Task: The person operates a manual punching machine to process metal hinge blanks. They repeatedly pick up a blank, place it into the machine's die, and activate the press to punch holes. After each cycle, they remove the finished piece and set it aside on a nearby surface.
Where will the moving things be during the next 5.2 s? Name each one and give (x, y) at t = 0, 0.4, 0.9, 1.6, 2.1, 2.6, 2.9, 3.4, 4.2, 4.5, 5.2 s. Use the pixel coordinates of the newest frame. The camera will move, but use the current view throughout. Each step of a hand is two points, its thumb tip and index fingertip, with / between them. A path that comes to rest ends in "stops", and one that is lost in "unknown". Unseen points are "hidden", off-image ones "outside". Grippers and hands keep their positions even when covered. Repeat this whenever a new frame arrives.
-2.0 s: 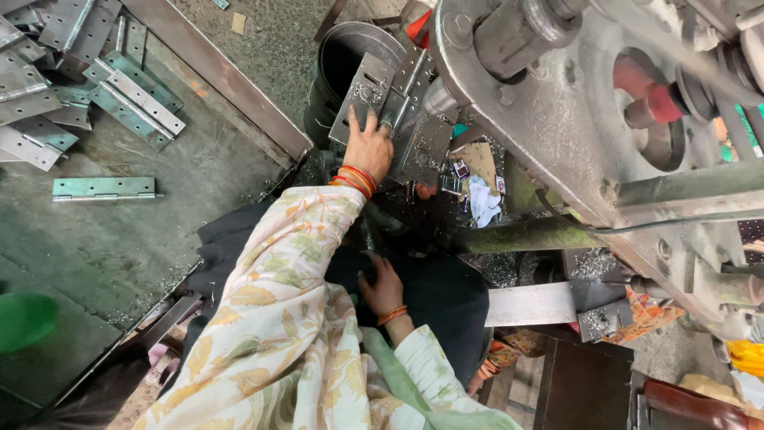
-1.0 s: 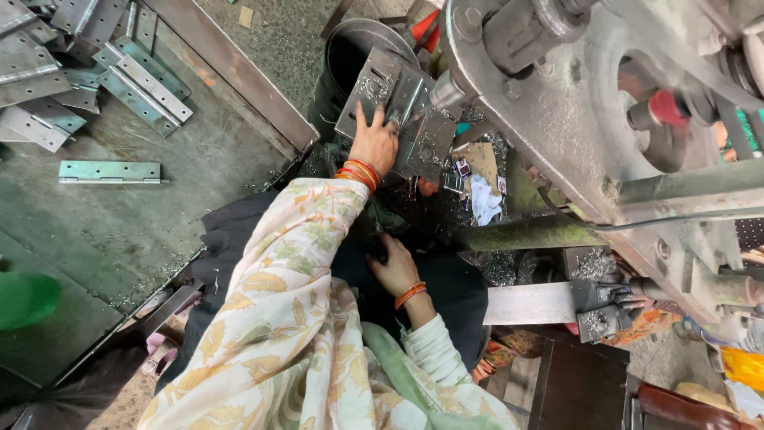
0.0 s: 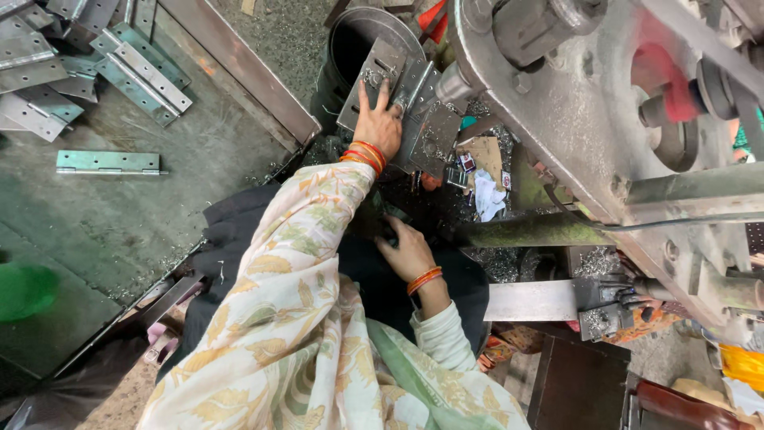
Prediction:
steel butt hinge: (415, 92) (419, 89) (401, 116) (399, 119) (400, 117) (399, 121) (401, 117) (399, 120) (399, 117) (398, 118) (398, 134)
dark machine lever handle: (380, 215) (370, 231) (372, 217) (373, 213) (371, 214) (373, 213) (372, 212) (372, 213) (370, 217) (371, 217) (372, 208)
left hand: (401, 123)/(395, 113) (399, 120)/(392, 117) (384, 164)/(378, 160) (380, 159)/(377, 147) (386, 162)/(394, 145) (385, 169)/(388, 155) (397, 162)/(405, 144) (390, 167)/(400, 155) (387, 161)/(387, 147) (386, 162)/(387, 149) (392, 178)/(399, 167)
right hand: (380, 242)/(387, 217) (360, 265)/(366, 240) (371, 240)/(381, 217) (370, 239)/(384, 216) (371, 241)/(382, 219) (372, 240)/(382, 218) (372, 241)/(383, 220) (371, 241)/(384, 221) (369, 243)/(383, 219) (369, 244)/(381, 220) (374, 230)/(388, 207)

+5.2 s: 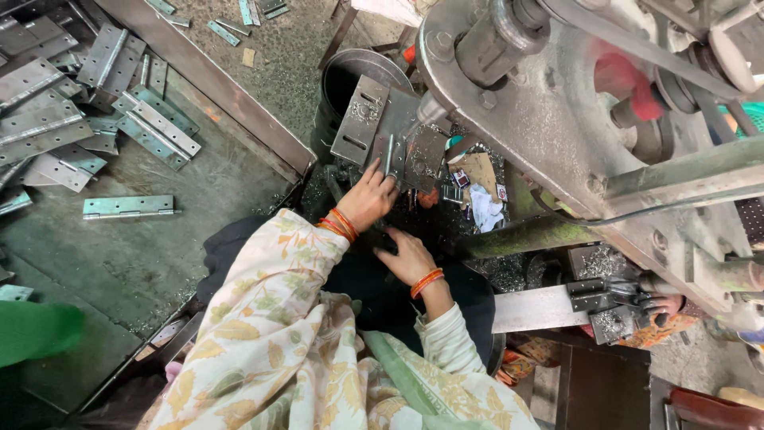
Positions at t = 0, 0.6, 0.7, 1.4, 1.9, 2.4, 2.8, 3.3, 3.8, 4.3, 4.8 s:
steel butt hinge: (389, 158) (421, 170) (415, 171) (390, 151) (389, 152) (389, 140) (392, 135) (401, 125) (403, 116) stops
dark machine lever handle: (371, 228) (390, 242) (390, 242) (377, 233) (374, 243) (377, 229) (373, 250) (373, 248) (378, 230) (373, 246) (370, 218)
left hand: (388, 198)/(393, 187) (393, 160)/(396, 143) (370, 155)/(376, 124) (379, 177)/(374, 171) (383, 192)/(377, 189) (385, 171)/(375, 172) (385, 164)/(378, 162) (391, 152)/(387, 148) (391, 148)/(387, 138) (392, 148)/(387, 145) (266, 144)/(265, 128)
right hand: (376, 250)/(387, 227) (438, 191)/(447, 185) (426, 192)/(437, 184) (377, 268)/(388, 232) (374, 272)/(383, 242) (381, 256)/(388, 232) (365, 283)/(373, 256) (366, 286)/(373, 257) (384, 258)/(391, 233) (372, 282)/(374, 257) (387, 245)/(391, 224)

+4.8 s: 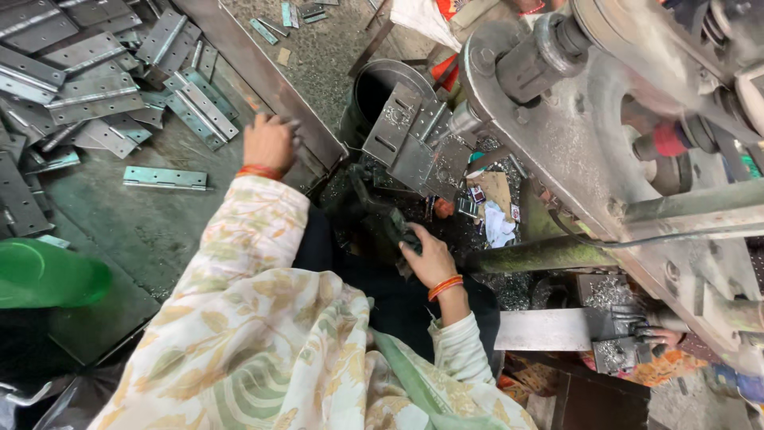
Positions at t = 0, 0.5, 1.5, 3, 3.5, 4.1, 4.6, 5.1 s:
steel butt hinge: (165, 178) (170, 205) (378, 147) (420, 143) (425, 138) (430, 132) (433, 124) (432, 122)
dark machine lever handle: (389, 220) (380, 217) (396, 224) (397, 236) (390, 247) (389, 247) (396, 233) (394, 236)
left hand: (299, 138)/(300, 123) (212, 200)/(202, 177) (381, 169)/(376, 138) (405, 170)/(401, 164) (408, 165)/(403, 159) (416, 163)/(412, 160) (418, 153)/(413, 142) (419, 154)/(417, 140)
right hand: (402, 248)/(408, 228) (402, 241)/(406, 224) (395, 247)/(400, 230) (393, 265)/(401, 241) (379, 280)/(388, 253) (376, 284)/(384, 259) (393, 265)/(403, 242) (390, 272)/(401, 245)

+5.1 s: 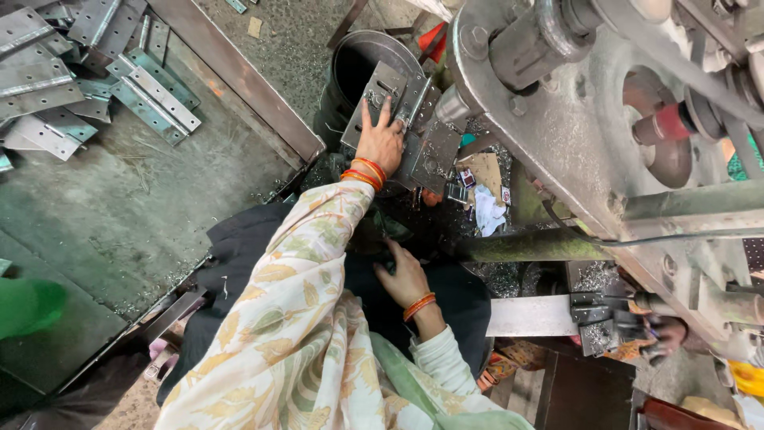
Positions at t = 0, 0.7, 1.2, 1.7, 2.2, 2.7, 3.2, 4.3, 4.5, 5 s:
steel butt hinge: (417, 105) (415, 106) (404, 130) (397, 146) (396, 171) (406, 165) (399, 144) (406, 127) (414, 118) (412, 122)
dark machine lever handle: (378, 234) (376, 236) (376, 237) (377, 237) (389, 248) (389, 248) (377, 234) (377, 238) (378, 233) (377, 242)
left hand: (404, 139)/(402, 123) (402, 140)/(400, 127) (385, 185)/(381, 173) (377, 177)/(382, 160) (380, 180)/(385, 166) (381, 151)/(379, 125) (384, 181)/(384, 159) (393, 153)/(389, 146) (399, 147)/(397, 141) (398, 160)/(393, 151)
right hand: (377, 266)/(387, 237) (375, 267)/(385, 241) (371, 260)/(381, 235) (370, 258)/(382, 232) (393, 236)/(412, 206) (421, 199)/(431, 185) (372, 262)/(385, 230) (372, 265)/(383, 238) (375, 261)/(385, 237) (369, 271)/(379, 245)

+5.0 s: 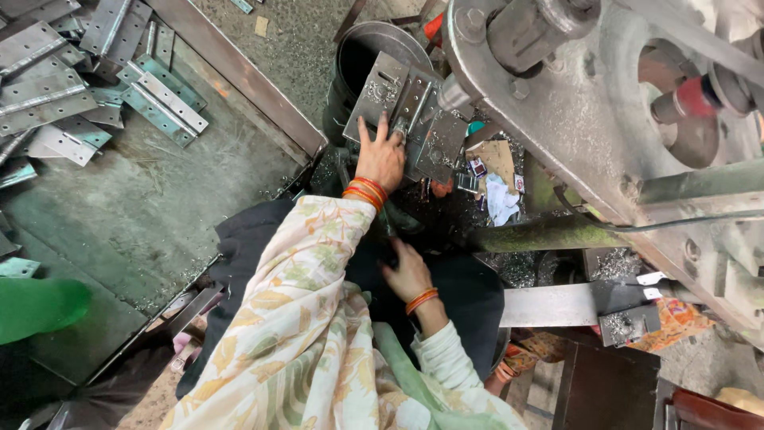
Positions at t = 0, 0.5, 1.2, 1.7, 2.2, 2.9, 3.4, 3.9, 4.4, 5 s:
steel butt hinge: (417, 111) (424, 97) (418, 91) (418, 91) (418, 91) (418, 91) (418, 91) (418, 91) (418, 91) hidden
steel butt hinge: hidden hidden hidden hidden hidden (175, 155) (228, 192) (222, 198) (221, 193) (392, 122)
bunch of steel hinges: hidden hidden (46, 99) (36, 74) (83, 94) (146, 122) (192, 168) (207, 184) stops
dark machine lever handle: (384, 234) (382, 241) (369, 211) (372, 206) (373, 202) (369, 208) (370, 215) (372, 213) (374, 214) (386, 223)
left hand: (404, 151)/(399, 142) (410, 138)/(405, 125) (178, 126)/(166, 110) (52, 75)/(39, 73) unknown
right hand: (379, 264)/(389, 237) (373, 274)/(382, 250) (394, 238)/(400, 215) (399, 245)/(404, 221) (404, 248)/(409, 226) (393, 239)/(399, 218) (387, 239)/(394, 217) (385, 240)/(392, 219) (379, 242)/(386, 220) (379, 246)/(390, 221)

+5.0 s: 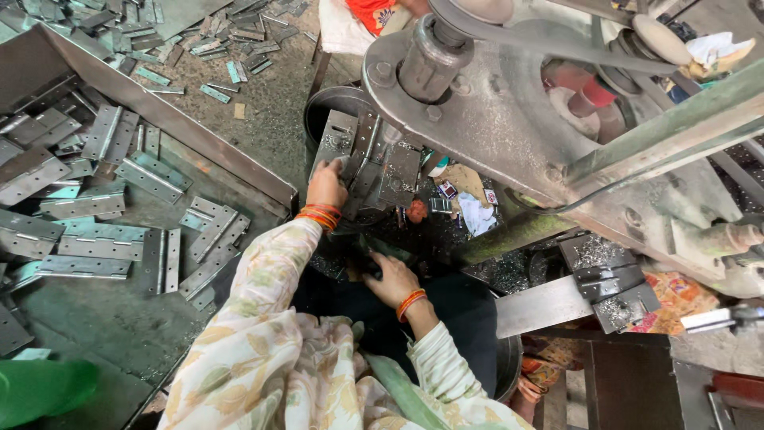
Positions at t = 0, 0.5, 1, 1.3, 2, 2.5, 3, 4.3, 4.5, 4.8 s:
steel butt hinge: (356, 165) (369, 177) (372, 169) (370, 165) (371, 156) (373, 153) (373, 152) (359, 179) (363, 193) (371, 204)
dark machine lever handle: (362, 252) (363, 257) (367, 272) (368, 258) (364, 261) (362, 275) (364, 271) (356, 259) (362, 250) (374, 268)
left hand: (340, 180)/(341, 158) (357, 210)/(355, 195) (362, 197)/(360, 190) (363, 192)/(357, 186) (366, 180)/(363, 175) (366, 189)/(361, 182) (368, 177)/(364, 168) (351, 206)/(352, 191) (353, 202)/(354, 188) (355, 199)/(351, 185)
right hand: (365, 277)/(371, 253) (364, 288)/(372, 257) (363, 305)/(365, 281) (370, 284)/(375, 258) (368, 285)/(373, 260) (362, 307)/(364, 282) (368, 300)/(374, 275) (359, 286)/(368, 259) (364, 271)/(375, 240) (387, 229)/(403, 205)

